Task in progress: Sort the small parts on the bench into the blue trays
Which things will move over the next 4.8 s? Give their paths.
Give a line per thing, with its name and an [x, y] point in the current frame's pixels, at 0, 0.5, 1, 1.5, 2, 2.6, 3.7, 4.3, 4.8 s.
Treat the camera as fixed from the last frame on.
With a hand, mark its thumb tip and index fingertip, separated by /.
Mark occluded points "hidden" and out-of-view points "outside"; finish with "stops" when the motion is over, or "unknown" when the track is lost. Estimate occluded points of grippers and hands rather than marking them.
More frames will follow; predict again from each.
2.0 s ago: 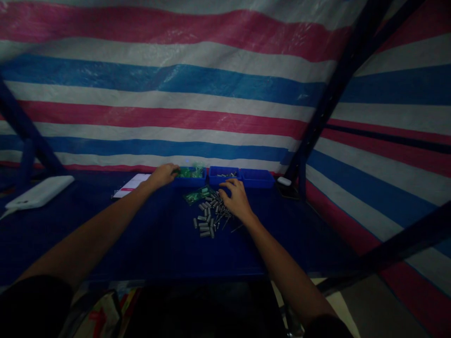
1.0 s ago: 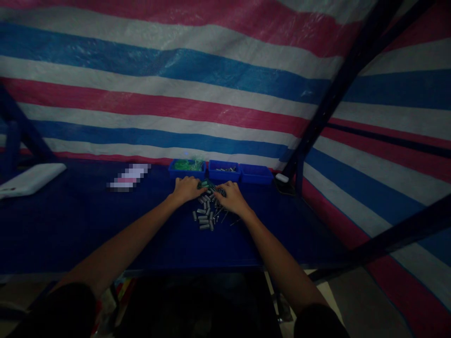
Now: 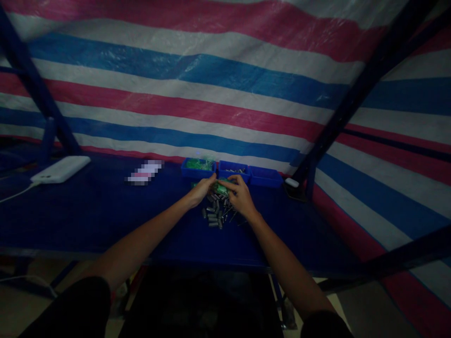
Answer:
small bag of green parts: [221, 189] [227, 183] [222, 180] [226, 182] [233, 182] [205, 163] stops
small bag of green parts: hidden hidden hidden hidden hidden [201, 184] [217, 176] stops
left hand: [219, 176]/[223, 187] [218, 183]/[224, 182] [218, 178]/[219, 185] [217, 182]/[218, 183] [214, 185]/[214, 185] [202, 188]/[203, 179] [211, 189]/[217, 182] [211, 178]/[211, 176] [210, 172]/[215, 181]
right hand: [232, 191]/[219, 182] [232, 177]/[225, 185] [234, 189]/[223, 180] [235, 177]/[230, 181] [232, 181]/[234, 176] [210, 167]/[210, 162] [220, 177]/[224, 173] [222, 178]/[216, 180] [224, 182]/[217, 179]

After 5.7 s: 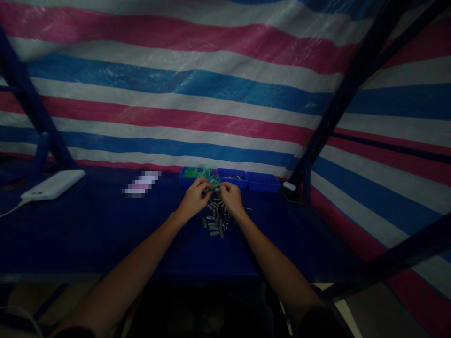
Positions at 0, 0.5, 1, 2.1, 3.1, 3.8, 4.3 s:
small bag of green parts: [213, 182] [219, 169] [203, 174] stops
left hand: [212, 194]/[214, 192] [206, 201]/[211, 197] [201, 199]/[204, 201] [202, 192]/[205, 187] [209, 187]/[210, 192] [212, 196]/[219, 193] [212, 196]/[214, 197]
right hand: [221, 187]/[215, 188] [223, 165]/[221, 170] [210, 169]/[210, 169] [203, 177]/[207, 173] [220, 185]/[219, 191] [260, 178]/[263, 175] [220, 196]/[220, 199]

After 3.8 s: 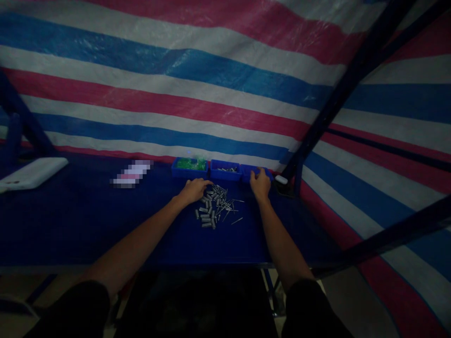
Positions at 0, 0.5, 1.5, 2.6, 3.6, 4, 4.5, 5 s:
thin metal screws: hidden hidden [218, 180] [210, 186] [213, 182] [232, 169] hidden hidden
left hand: [206, 187]/[212, 184] [205, 187]/[208, 188] [211, 181]/[211, 182] [206, 182]/[203, 191] [210, 185]/[211, 187] [202, 202]/[204, 199] [200, 202]/[199, 199] [202, 198]/[200, 197]
right hand: [253, 171]/[257, 168] [214, 187]/[213, 190] [225, 176]/[225, 183] [209, 190]/[209, 185] [215, 181]/[217, 184] [233, 167]/[234, 167] [232, 171]/[233, 172] [209, 185]/[209, 184]

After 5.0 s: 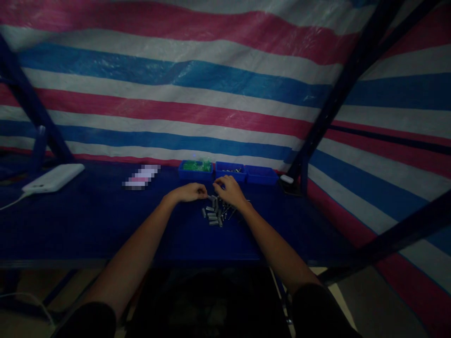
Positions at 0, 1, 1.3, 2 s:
left hand: [208, 197]/[206, 197] [208, 200]/[209, 198] [208, 197]/[208, 197] [209, 180]/[210, 186]
right hand: [214, 185]/[214, 184] [233, 170]/[235, 171] [231, 172]/[233, 172] [212, 185]/[213, 183]

